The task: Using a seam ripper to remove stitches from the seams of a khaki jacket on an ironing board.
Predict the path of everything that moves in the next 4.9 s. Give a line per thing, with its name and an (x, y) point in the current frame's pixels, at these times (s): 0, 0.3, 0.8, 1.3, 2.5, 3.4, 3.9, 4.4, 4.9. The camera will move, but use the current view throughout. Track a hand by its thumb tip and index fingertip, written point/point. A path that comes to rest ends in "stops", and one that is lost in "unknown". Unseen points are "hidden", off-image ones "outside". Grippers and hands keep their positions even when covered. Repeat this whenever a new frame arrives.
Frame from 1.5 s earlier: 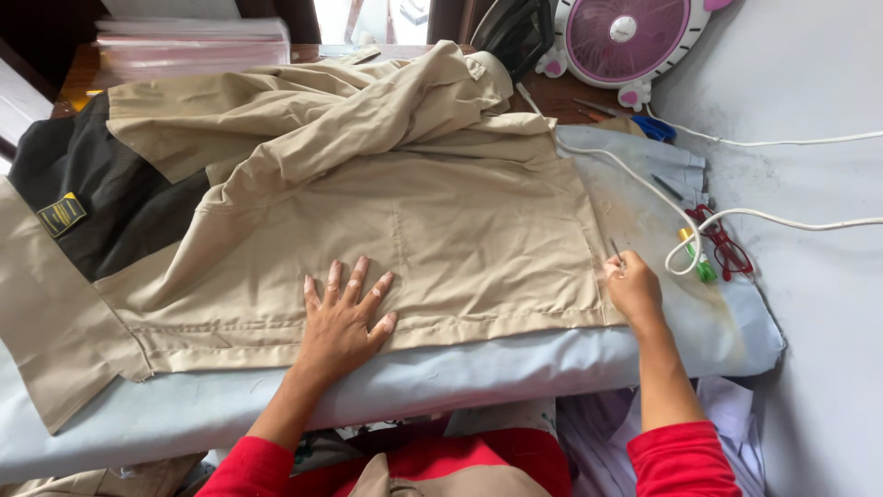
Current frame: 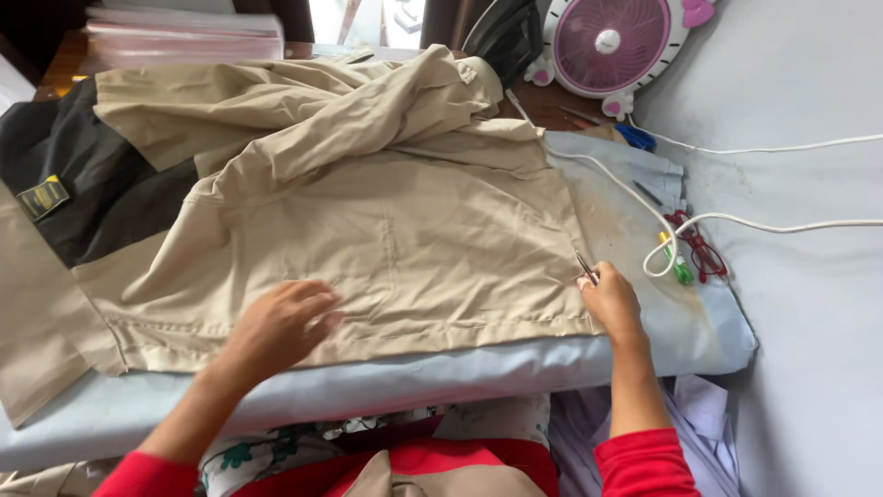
small black thread snips: (588, 271) (602, 214) (580, 257) (569, 203) (577, 229) (570, 231) (568, 232) (557, 215) (535, 199)
left hand: (341, 324)/(344, 311) (482, 265)/(487, 257) (528, 293)/(533, 246) (526, 264)/(531, 227) (541, 219)/(542, 218) (479, 189)/(481, 188) (479, 162)/(479, 162) (502, 190)/(503, 187) (499, 182)/(499, 180)
right hand: (588, 289)/(591, 285) (596, 220)/(594, 234) (580, 276)/(582, 264) (571, 221)/(575, 214) (574, 237)/(574, 236) (563, 228)/(564, 240) (560, 230)/(562, 243) (549, 219)/(548, 221) (536, 180)/(526, 205)

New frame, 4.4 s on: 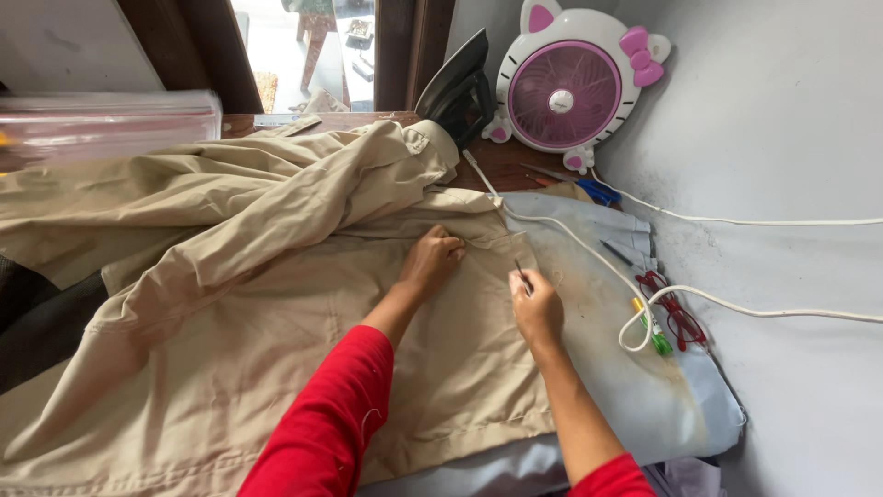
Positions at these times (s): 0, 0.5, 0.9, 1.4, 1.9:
small black thread snips: (524, 279) (500, 263) (482, 250) (479, 254) (454, 249)
left hand: (464, 257)/(465, 253) (461, 246)/(461, 242) (447, 228)/(450, 230) (438, 245)/(439, 245) (435, 240)/(437, 240)
right hand: (517, 284)/(516, 284) (499, 242)/(493, 266) (481, 264)/(484, 245) (478, 266)/(481, 249) (460, 267)/(458, 253)

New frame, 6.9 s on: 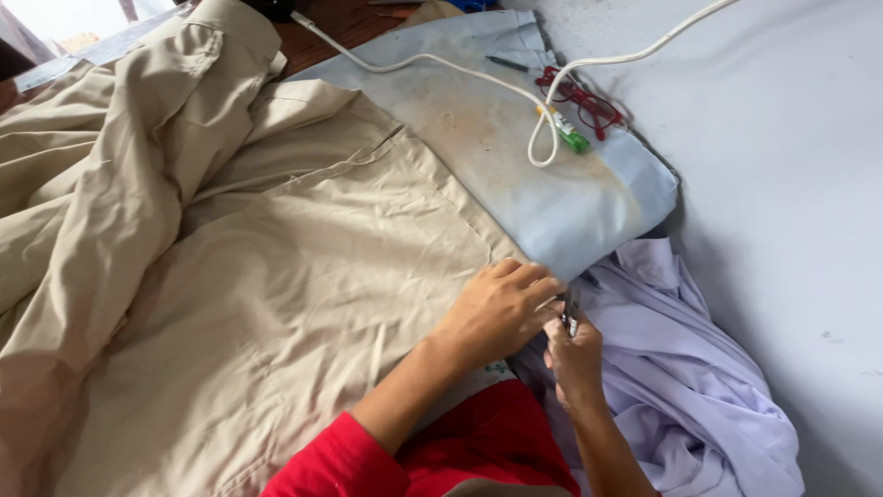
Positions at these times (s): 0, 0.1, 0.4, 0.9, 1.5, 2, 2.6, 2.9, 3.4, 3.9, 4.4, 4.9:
khaki jacket with dark lining: (172, 276) (173, 274) (171, 262) (176, 256) (164, 264) (158, 278) (141, 287) stops
small black thread snips: (567, 313) (571, 314) (573, 314) (552, 322) (566, 309) (554, 281) (498, 250) (486, 251) (496, 237) (492, 250) (475, 234) (472, 229)
left hand: (558, 317)/(560, 304) (539, 327)/(546, 304) (524, 319)/(526, 306) (523, 312)/(522, 302) (533, 332)/(523, 317) (483, 278)/(482, 259) (467, 243)/(464, 242) (465, 243)/(462, 244) (465, 243)/(468, 236) (463, 235)/(459, 236) (457, 229)/(452, 233) (455, 230)/(451, 234)
right hand: (551, 324)/(551, 332) (545, 318)/(543, 324) (553, 322)/(549, 326) (544, 340)/(559, 327) (549, 314)/(544, 327) (540, 276)/(533, 277) (500, 276)/(500, 246) (494, 275)/(493, 251) (502, 257)/(500, 234) (500, 271)/(495, 251) (487, 257)/(485, 245) (482, 250)/(478, 237)

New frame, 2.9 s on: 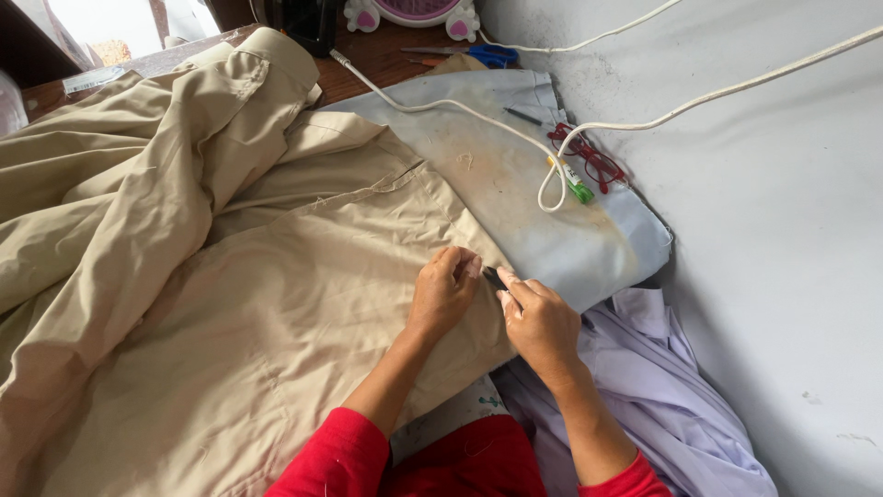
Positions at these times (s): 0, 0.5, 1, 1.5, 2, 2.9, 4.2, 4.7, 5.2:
khaki jacket with dark lining: (168, 283) (167, 282) (168, 280) (168, 282) (168, 282) (168, 285) (144, 344) (148, 346) (66, 409)
small black thread snips: (497, 280) (507, 268) (502, 279) (488, 263) (485, 258) (485, 264) (551, 279) (420, 347) (227, 449)
left hand: (479, 270)/(475, 271) (477, 271)/(480, 265) (475, 264)/(471, 264) (471, 257)/(466, 261) (469, 258)/(464, 261) (465, 255)/(459, 260) (43, 452)/(49, 444) outside outside
right hand: (503, 304)/(504, 281) (512, 287)/(511, 265) (509, 300)/(505, 282) (498, 286)/(497, 274) (493, 279)/(490, 267) (493, 287)/(489, 267) (540, 288)/(549, 280) (443, 290)/(442, 291) (258, 446)/(227, 447)

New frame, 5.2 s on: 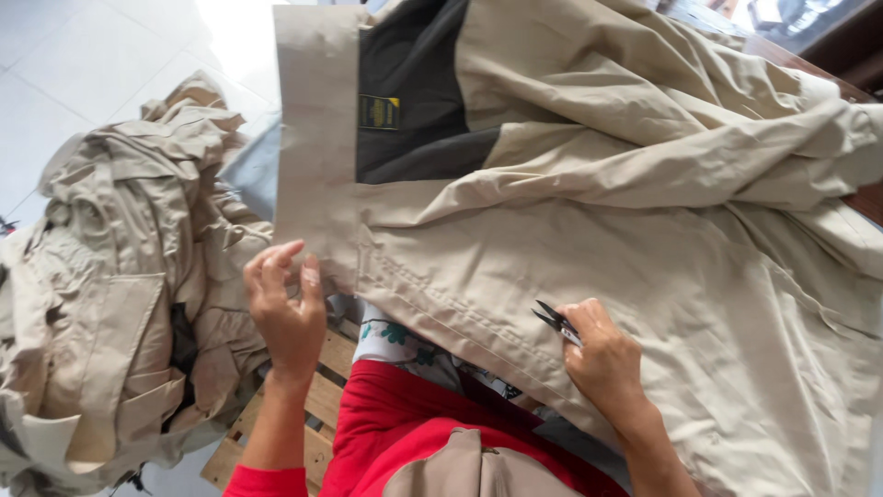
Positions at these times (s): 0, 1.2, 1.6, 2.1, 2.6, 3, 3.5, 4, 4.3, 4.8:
khaki jacket with dark lining: (600, 221) (552, 199) (548, 201) (543, 204) (542, 202) (555, 203) (555, 205) (526, 210) (546, 212) (567, 202)
small black thread snips: (557, 322) (441, 280) (439, 280) (446, 282) (453, 281) (454, 281) (454, 283) (460, 279) (453, 281) (432, 281)
left hand: (308, 267)/(301, 256) (327, 288)/(339, 294) (311, 295)/(339, 300) (337, 283)/(346, 282) (327, 298)/(346, 304) (333, 294)/(348, 285) (335, 292)/(357, 304) (348, 295)/(359, 300) (347, 295)/(356, 301) (339, 298)/(358, 293)
right hand: (573, 344)/(562, 322) (431, 296)/(420, 298) (430, 296)/(420, 296) (437, 296)/(426, 296) (442, 297)/(431, 293) (441, 295)/(432, 295) (440, 297)/(430, 298) (449, 293)/(441, 294) (440, 294)/(432, 294) (422, 299)/(414, 302)

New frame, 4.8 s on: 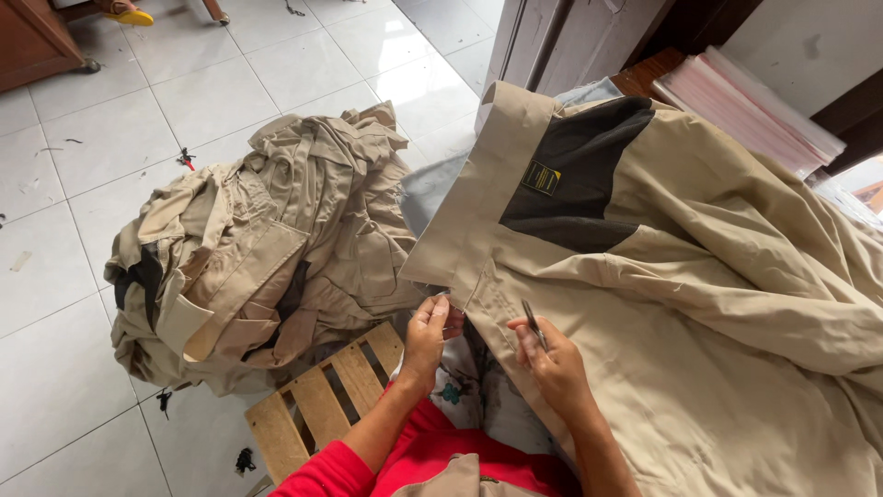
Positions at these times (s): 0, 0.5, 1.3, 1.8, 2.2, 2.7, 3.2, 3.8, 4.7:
small black thread snips: (534, 326) (450, 312) (472, 317) (468, 316) (460, 309) (467, 303) (483, 317) (459, 320) (376, 421)
left hand: (444, 309)/(459, 312) (438, 308)/(458, 309) (444, 304)/(449, 324) (449, 317)/(454, 328) (450, 319)/(451, 329) (443, 319)/(444, 330) (458, 312)/(467, 328) (466, 315)/(467, 323) (463, 305)/(468, 323)
right hand: (521, 336)/(510, 338) (460, 341)/(454, 328) (492, 334)/(480, 311) (494, 332)/(477, 314) (483, 325)/(468, 312) (490, 324)/(478, 315) (485, 340)/(484, 308) (487, 327)/(472, 317) (397, 432)/(376, 405)

